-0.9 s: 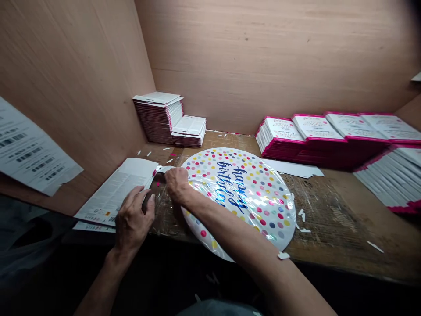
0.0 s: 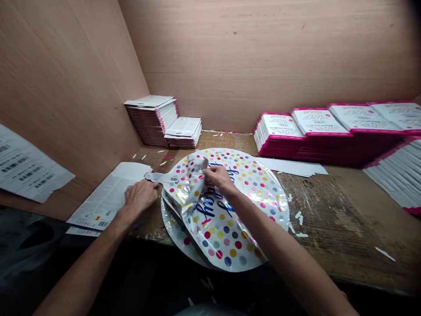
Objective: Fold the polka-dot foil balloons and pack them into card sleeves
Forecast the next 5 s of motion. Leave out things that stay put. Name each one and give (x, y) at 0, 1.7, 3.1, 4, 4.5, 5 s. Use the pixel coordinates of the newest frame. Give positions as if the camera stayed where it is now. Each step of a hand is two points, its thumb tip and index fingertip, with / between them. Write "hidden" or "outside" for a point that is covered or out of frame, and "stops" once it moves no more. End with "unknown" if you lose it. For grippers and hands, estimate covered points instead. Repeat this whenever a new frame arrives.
polka-dot happy birthday foil balloon: (230, 206) (252, 201) (236, 164) (247, 178) (221, 216) (213, 193)
left hand: (155, 190)/(160, 187) (252, 219)/(234, 233) (215, 177)/(213, 172) (233, 184)/(224, 185) (205, 207)/(202, 205) (195, 202)/(192, 197)
right hand: (204, 174)/(204, 179) (281, 219)/(277, 210) (268, 165)/(267, 169) (254, 205)/(251, 195) (240, 229)/(228, 213) (224, 192)/(227, 184)

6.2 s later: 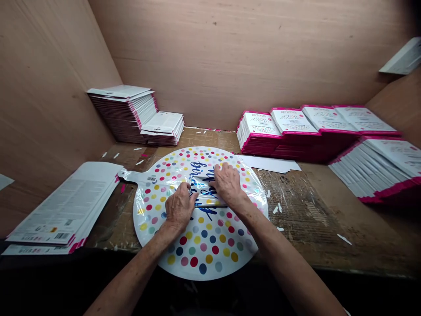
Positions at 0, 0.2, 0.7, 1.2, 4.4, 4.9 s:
polka-dot happy birthday foil balloon: (205, 191) (205, 193) (193, 227) (210, 233) hidden (207, 233)
white card sleeve with pink trim: (69, 202) (69, 202) (69, 202) hidden hidden (175, 188)
left hand: (194, 193)/(189, 188) (193, 194)/(187, 188) (172, 195)/(171, 191) unknown
right hand: (207, 181)/(211, 172) (201, 186)/(205, 177) (190, 207)/(196, 212) (207, 209)/(214, 217) unknown

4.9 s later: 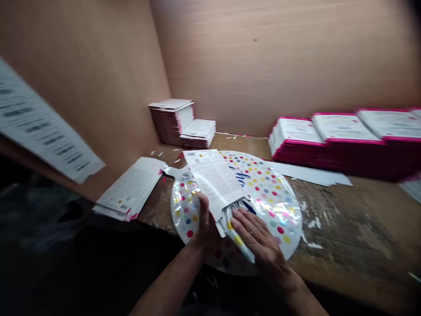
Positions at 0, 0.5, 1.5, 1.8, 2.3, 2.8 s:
polka-dot happy birthday foil balloon: (238, 225) (227, 212) hidden hidden hidden hidden
white card sleeve with pink trim: (214, 180) (230, 188) (259, 226) (263, 228) stops
left hand: (203, 188)/(245, 188) (219, 186)/(240, 191) (259, 218)/(263, 207) (262, 218)/(266, 208) (262, 221)/(267, 211) (265, 222)/(269, 215)
right hand: (249, 239)/(234, 223) (227, 223)/(222, 213) (258, 242)/(260, 244) (265, 246)/(264, 245) (252, 244)/(260, 244) (282, 278)/(276, 257)

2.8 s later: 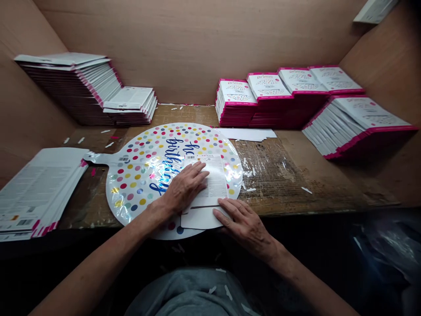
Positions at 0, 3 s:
white card sleeve with pink trim: (204, 191) (128, 98)
left hand: (207, 187)/(211, 180) (92, 177)/(100, 181)
right hand: (223, 227)/(217, 213) (109, 166)/(115, 162)

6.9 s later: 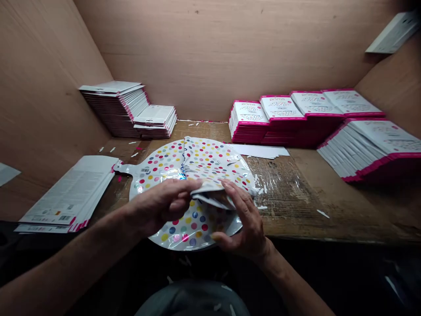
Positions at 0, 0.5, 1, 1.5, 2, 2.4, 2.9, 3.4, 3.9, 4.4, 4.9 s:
polka-dot happy birthday foil balloon: (210, 180) (207, 176) (207, 184) (207, 181) (209, 179) (209, 196) (208, 189) (209, 165) (206, 158) (203, 157) (203, 176)
left hand: (202, 188)/(178, 207) (190, 172)/(184, 197) (194, 168)/(191, 174) (196, 207)/(189, 209) (197, 187)/(192, 194) (205, 230)/(194, 232) (228, 192)/(225, 173) (189, 178)/(197, 175) (187, 165)/(182, 159) (198, 169)/(190, 158) (196, 180)/(195, 187)
right hand: (215, 222)/(227, 181) (237, 207)/(238, 191) (242, 202)/(234, 196) (242, 199)/(237, 195) (231, 213)/(231, 194) (245, 211)/(232, 199) (245, 205)/(231, 193) (233, 168)/(230, 172) (234, 153)/(237, 160) (222, 167)/(217, 164) (198, 209)/(198, 180)

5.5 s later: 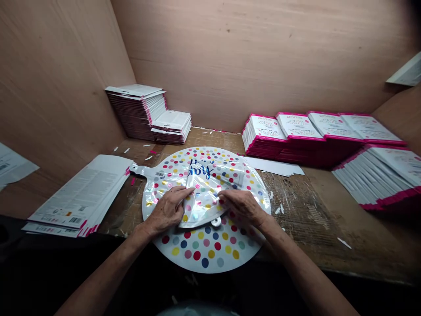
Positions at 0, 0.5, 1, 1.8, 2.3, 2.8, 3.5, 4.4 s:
polka-dot happy birthday foil balloon: (204, 195) (207, 190) (210, 173) (206, 197) (202, 180) (202, 179) (208, 210) (206, 227)
left hand: (178, 205)/(195, 190) (181, 192)/(197, 188) (194, 172)/(190, 174) (188, 197)/(204, 195) (191, 179)/(187, 173) (205, 180)/(199, 166) (198, 191)/(195, 181) (200, 196)/(197, 193)
right hand: (222, 201)/(218, 199) (224, 203)/(215, 198) (223, 171)/(225, 174) (217, 220)/(205, 216) (211, 170)/(216, 175) (210, 167)/(214, 170) (218, 200)/(217, 194) (200, 209)/(203, 207)

